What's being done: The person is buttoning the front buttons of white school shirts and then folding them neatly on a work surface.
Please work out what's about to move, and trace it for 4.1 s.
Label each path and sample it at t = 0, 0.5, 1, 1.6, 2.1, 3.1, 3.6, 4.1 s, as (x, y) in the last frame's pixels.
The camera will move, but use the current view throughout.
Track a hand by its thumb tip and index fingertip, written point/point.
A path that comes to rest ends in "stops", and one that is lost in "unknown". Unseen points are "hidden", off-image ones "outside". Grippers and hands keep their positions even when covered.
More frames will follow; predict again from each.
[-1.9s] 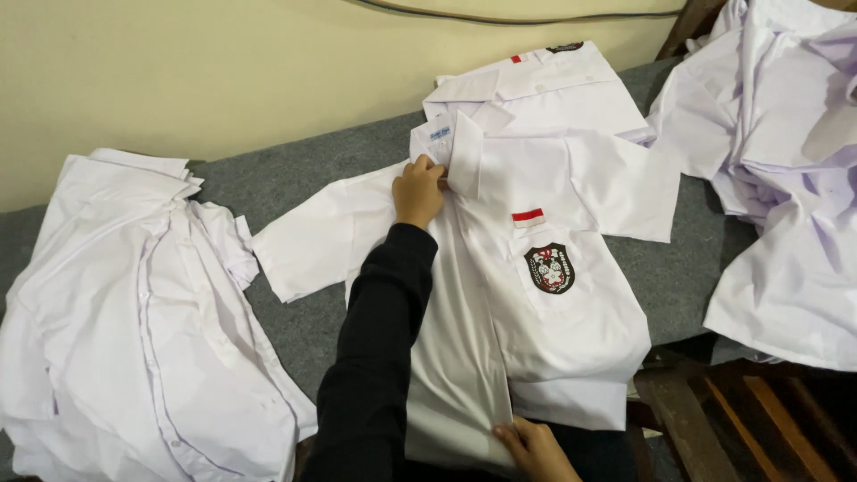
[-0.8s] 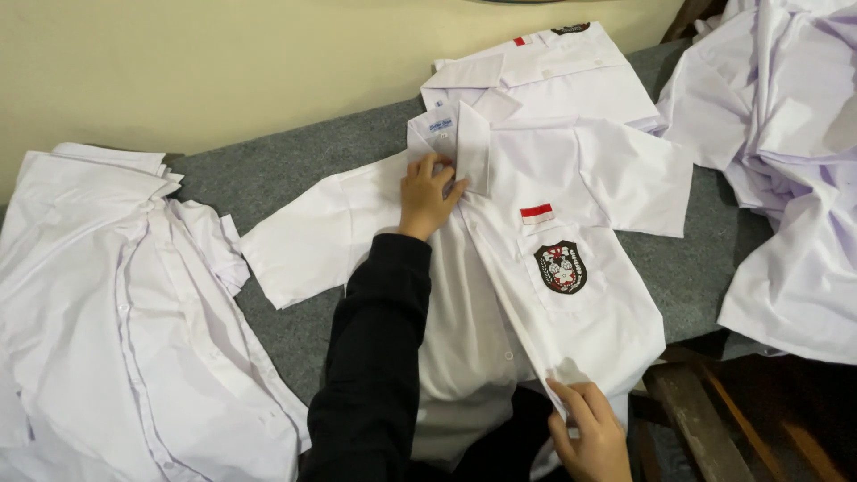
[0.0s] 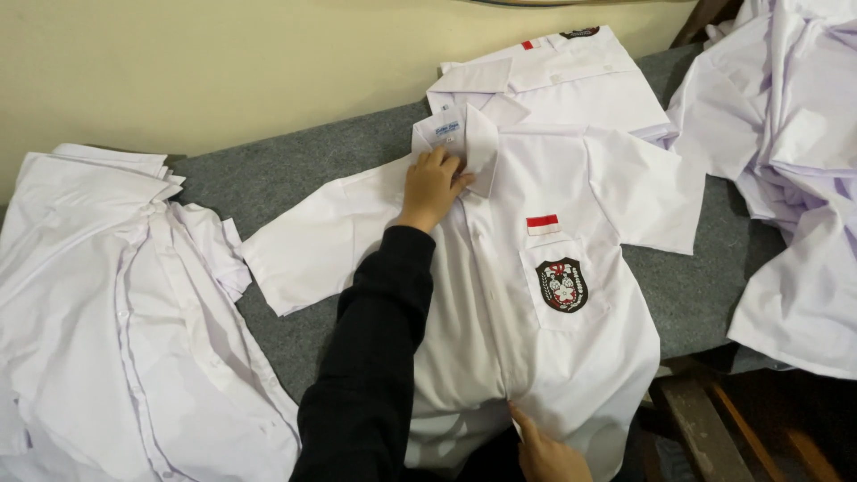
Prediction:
left hand: (473, 176)/(454, 174) (464, 224)/(464, 212) (473, 210)/(467, 201) (464, 202)/(438, 203) (466, 197)/(431, 185) (445, 176)/(442, 167) (446, 158)/(435, 152) (431, 139)/(435, 133)
right hand: (520, 448)/(514, 406) (546, 472)/(537, 453) (544, 466)/(531, 447) (542, 467)/(532, 446) (529, 450)/(523, 433) (451, 189)/(468, 173) (462, 171)/(478, 177) (459, 170)/(473, 172)

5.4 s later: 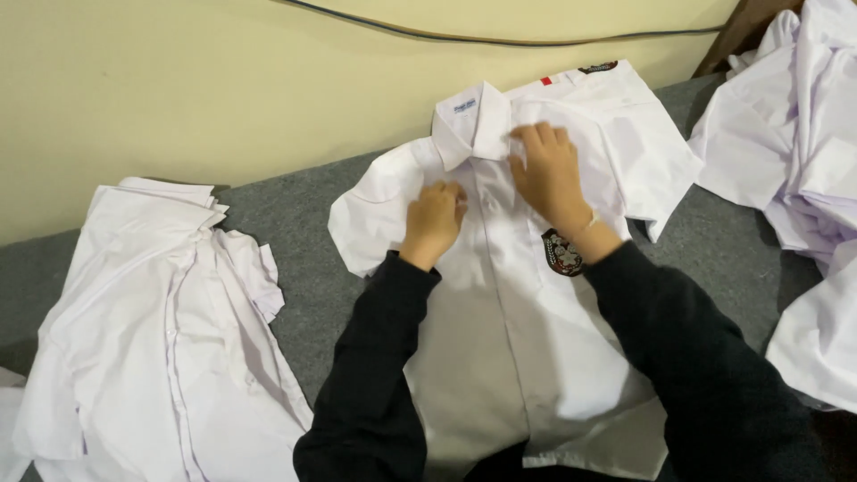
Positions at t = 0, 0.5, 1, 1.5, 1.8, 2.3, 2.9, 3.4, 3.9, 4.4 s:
white school shirt with pocket badge: (498, 274) (504, 271) (514, 259) stops
left hand: (464, 208)/(460, 200) (487, 236)/(482, 241) (502, 250)/(497, 250) (498, 244)/(497, 243) (497, 244)/(496, 244) (495, 245)/(494, 248) (498, 246)/(498, 248) (505, 251)/(500, 248) stops
right hand: (512, 160)/(514, 135) (498, 261)/(511, 253) (515, 249)/(517, 251) (505, 256)/(517, 255) (516, 251)/(520, 256) (514, 249)/(526, 252) (513, 254)/(516, 250) (507, 245)/(514, 249) (514, 254)/(516, 255) (510, 258)/(515, 255)

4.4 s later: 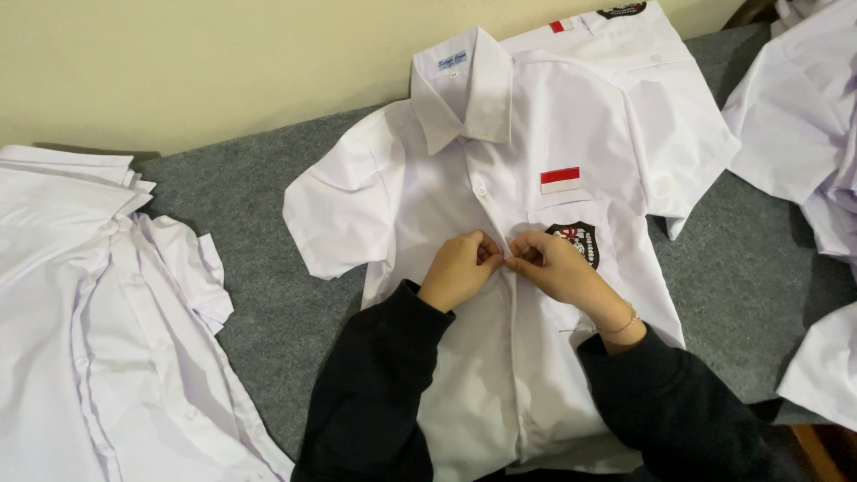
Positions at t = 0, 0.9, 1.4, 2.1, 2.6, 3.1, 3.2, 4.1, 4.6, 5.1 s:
left hand: (502, 256)/(494, 254) (491, 257)/(490, 257) (493, 258)/(492, 258) (496, 258)/(494, 259) (496, 256)/(495, 257) (495, 255)/(496, 258) (496, 256)/(496, 257) (499, 253)/(499, 252) (501, 247)/(494, 247) (497, 238)/(491, 242)

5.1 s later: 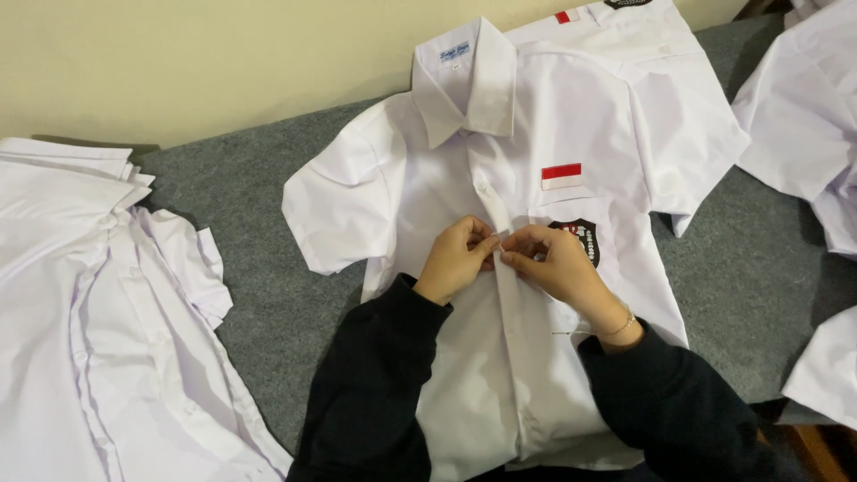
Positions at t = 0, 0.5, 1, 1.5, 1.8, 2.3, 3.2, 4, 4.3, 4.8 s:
left hand: (498, 235)/(492, 238) (495, 238)/(492, 239) (492, 244)/(490, 224) (512, 261)/(503, 242) (506, 263)/(503, 241) (503, 259)/(487, 232) (502, 261)/(478, 229) (503, 252)/(478, 228) (498, 256)/(477, 232) (493, 249)/(480, 223)
right hand: (503, 261)/(505, 250) (505, 258)/(507, 251) (506, 257)/(506, 247) (503, 259)/(504, 244) (507, 252)/(506, 246) (505, 241)/(505, 244) (509, 240)/(509, 248) (509, 248)/(506, 241) stops

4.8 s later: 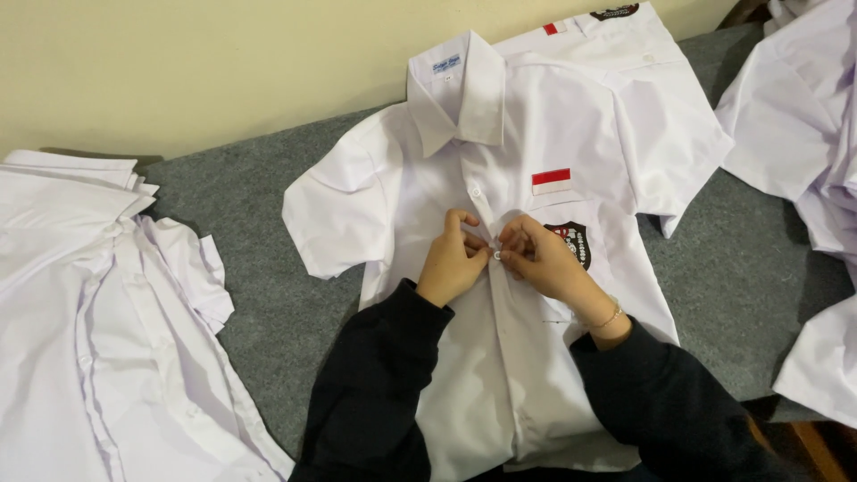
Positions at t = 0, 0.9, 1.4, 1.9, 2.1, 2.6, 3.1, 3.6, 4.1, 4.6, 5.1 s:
white school shirt with pocket badge: (498, 262) (497, 266) (490, 276) (495, 301) (497, 300) (501, 298) (501, 299) (505, 296) (502, 296) (496, 296) (503, 300)
left hand: (487, 252)/(474, 227) (482, 222)/(475, 222) (479, 218)/(475, 230) (482, 202)/(479, 216) (473, 199)/(467, 200) (468, 198)/(469, 198) (476, 197)/(470, 203) (479, 198)/(470, 202) (482, 201)/(472, 203) (477, 198)/(473, 201) (477, 167)/(467, 175)
right hand: (503, 257)/(502, 242) (505, 275)/(501, 254) (587, 368)/(611, 338) (663, 452)/(652, 455) (684, 467)/(682, 478) (673, 472)/(690, 476) (498, 460)/(538, 442) outside (523, 476)/outside outside (544, 468)/(571, 451)

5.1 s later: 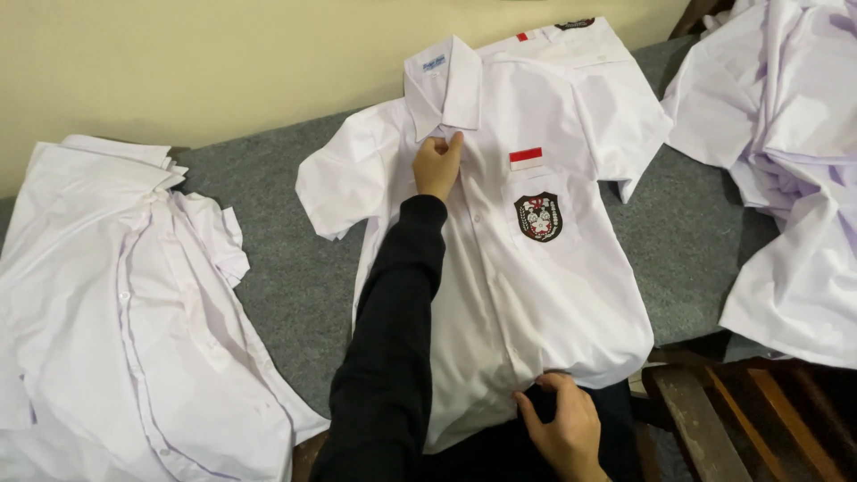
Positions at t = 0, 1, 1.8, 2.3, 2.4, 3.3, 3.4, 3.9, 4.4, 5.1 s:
white school shirt with pocket badge: (482, 248) (480, 242) (478, 246) (501, 205) (499, 202) (488, 197) (490, 201) (491, 212) stops
left hand: (459, 135)/(451, 147) (453, 126)/(446, 140) (376, 244)/(355, 253) (323, 138)/(326, 151) (332, 139)/(338, 154) (462, 171)/(463, 164) (466, 181)/(464, 169) (471, 197)/(471, 177) (472, 196)/(469, 185) (485, 186)/(479, 182)
right hand: (520, 397)/(543, 380) (519, 439)/(521, 390) (595, 216)/(594, 224) (661, 73)/(654, 84) (638, 78)/(634, 92) (477, 167)/(489, 175) (472, 181)/(489, 178) (490, 183)/(492, 176) (488, 185)/(493, 180) (497, 181)/(498, 184)

